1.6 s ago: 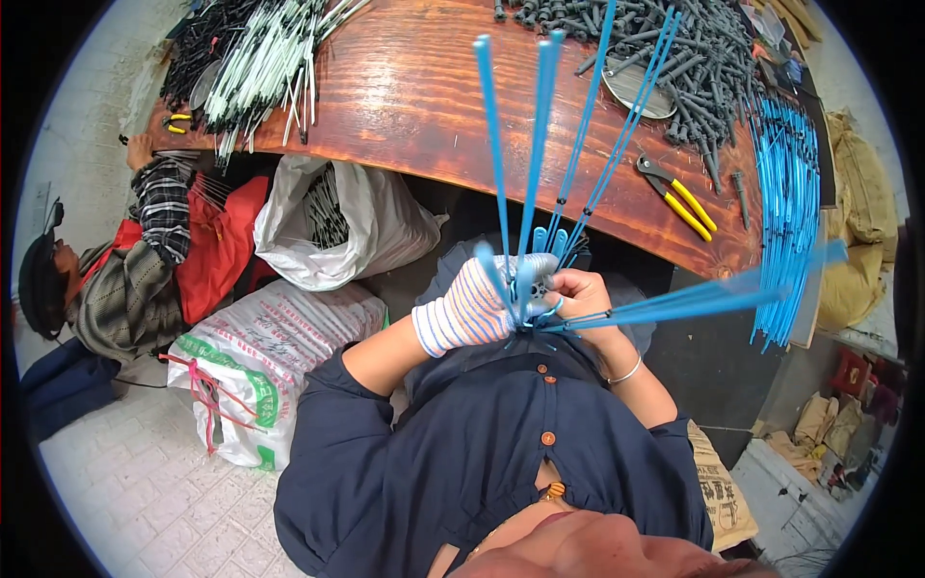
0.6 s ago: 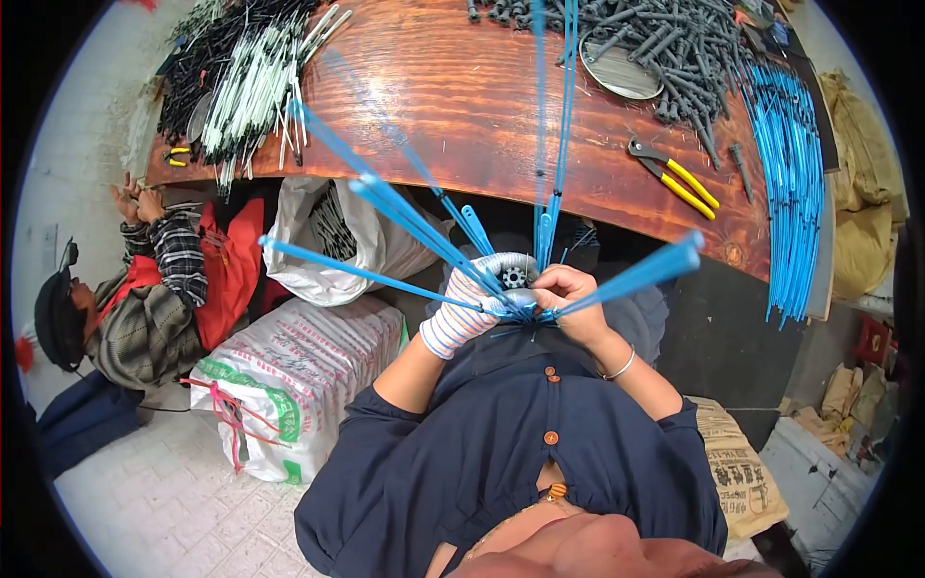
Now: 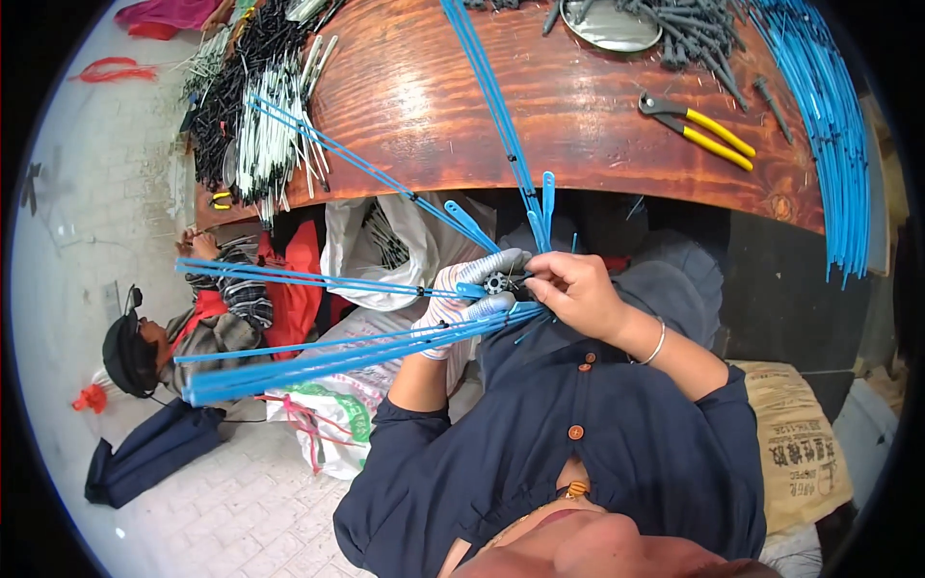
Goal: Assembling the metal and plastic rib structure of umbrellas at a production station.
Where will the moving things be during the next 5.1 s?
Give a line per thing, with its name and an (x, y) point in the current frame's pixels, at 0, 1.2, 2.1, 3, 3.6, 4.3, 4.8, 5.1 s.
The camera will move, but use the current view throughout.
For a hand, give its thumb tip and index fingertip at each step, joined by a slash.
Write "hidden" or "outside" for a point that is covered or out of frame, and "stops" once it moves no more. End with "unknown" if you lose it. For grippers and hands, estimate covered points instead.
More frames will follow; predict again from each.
blue umbrella rib assembly with gray hub: (497, 285) (525, 287) (552, 257) (556, 268) (555, 268) (539, 269) (533, 268) (498, 257)
left hand: (515, 303)/(515, 261) (537, 314)/(527, 260) (561, 283)/(552, 236) (563, 292)/(552, 244) (558, 287)/(544, 243) (559, 284)/(551, 258) (554, 281)/(550, 254) (520, 258)/(518, 239)
right hand: (532, 285)/(531, 280) (551, 280)/(549, 277) (574, 272)/(573, 260) (570, 262)/(568, 255) (573, 268)/(565, 260) (562, 282)/(561, 279) (567, 274)/(563, 277) (554, 280)/(548, 278)

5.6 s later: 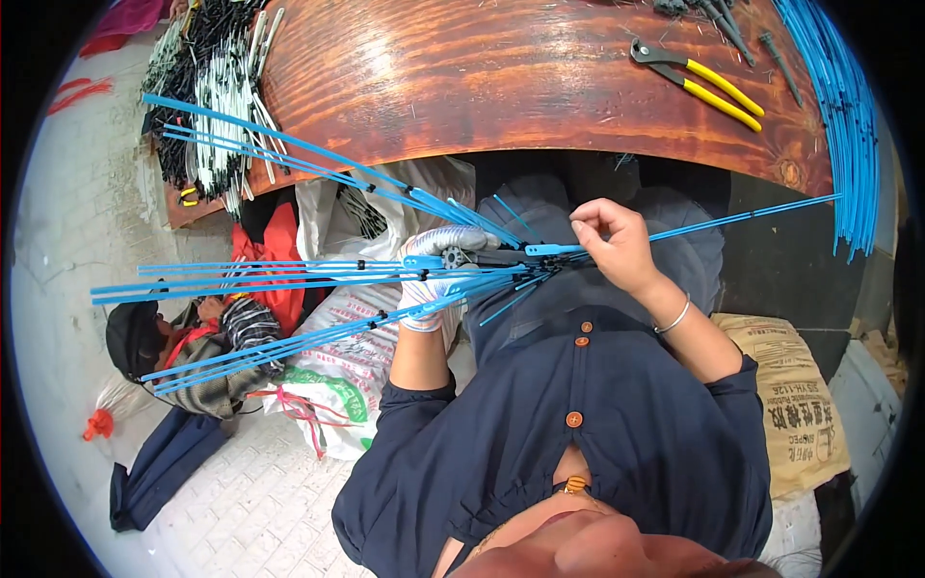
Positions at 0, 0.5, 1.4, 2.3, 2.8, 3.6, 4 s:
blue umbrella rib assembly with gray hub: (455, 259) (453, 252) (458, 258) (508, 263) (500, 257) (529, 269) (529, 266)
left hand: (476, 268)/(471, 236) (475, 257)/(468, 230) (480, 254)/(479, 227) (521, 288)/(523, 252) (520, 278)/(523, 243) (546, 291)/(546, 254) (544, 287)/(542, 257)
right hand: (574, 229)/(570, 223) (630, 279)/(629, 268) (601, 262)/(601, 248) (574, 258)/(568, 239) (562, 246)/(556, 239) (554, 267)/(562, 257) (549, 260)/(555, 252)

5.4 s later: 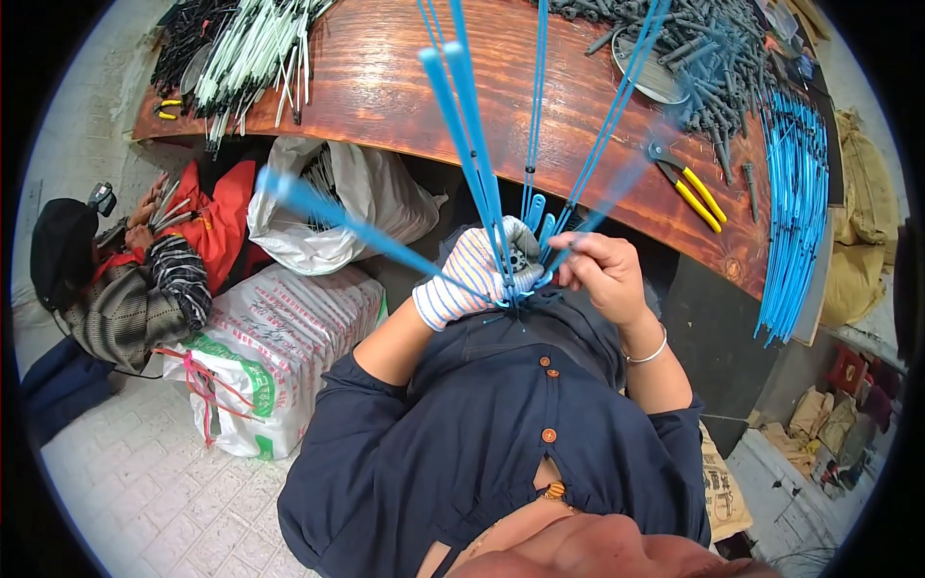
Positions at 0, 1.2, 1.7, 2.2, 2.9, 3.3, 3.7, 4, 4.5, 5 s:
blue umbrella rib assembly with gray hub: (517, 263) (521, 260) (510, 266) (515, 287) (505, 280) (505, 282) (514, 286) (516, 292) (517, 287) (518, 283)
yellow-handled pliers: (685, 184) (685, 184) (673, 228) (583, 312) (579, 310) (576, 311) (578, 315) (569, 325) (571, 310) (579, 307)
left hand: (546, 279)/(532, 252) (548, 276)/(538, 258) (545, 292)/(541, 273) (546, 336)/(548, 287) (532, 333)/(530, 283) (532, 340)/(529, 288) (535, 339)/(533, 287) (537, 351)/(536, 292) unknown
right hand: (571, 261)/(551, 258) (604, 266)/(602, 259) (682, 259)/(681, 233) (601, 335)/(592, 310) (582, 348)/(599, 319) (582, 366)/(579, 367) (585, 349)/(597, 321) (583, 358)/(580, 331) (587, 329)/(590, 302) (592, 320)/(604, 310)

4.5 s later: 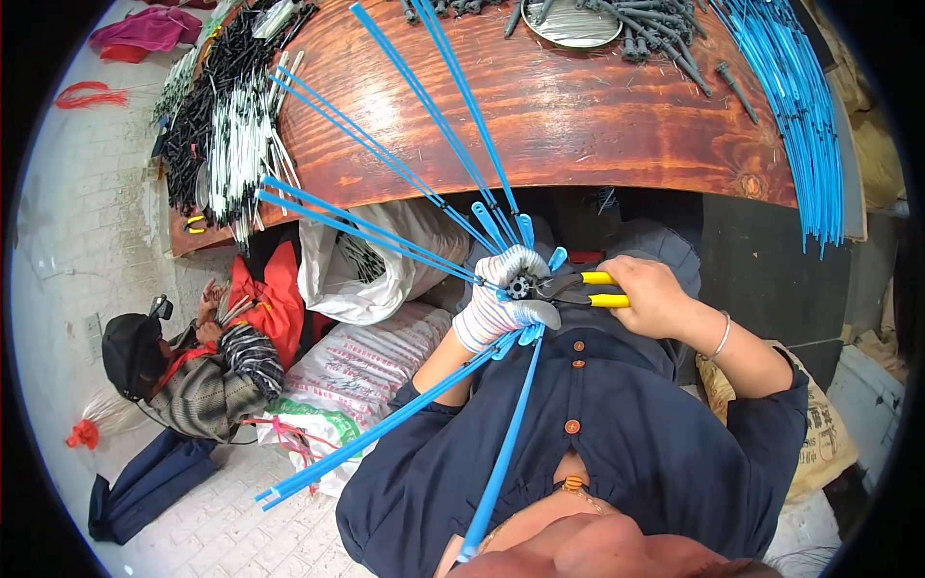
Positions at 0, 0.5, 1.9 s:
blue umbrella rib assembly with gray hub: (519, 286) (520, 281) (311, 87)
yellow-handled pliers: (593, 289) (598, 284) (676, 146)
right hand: (614, 303)/(607, 275) (616, 292)/(625, 278) (703, 135)/(719, 137)

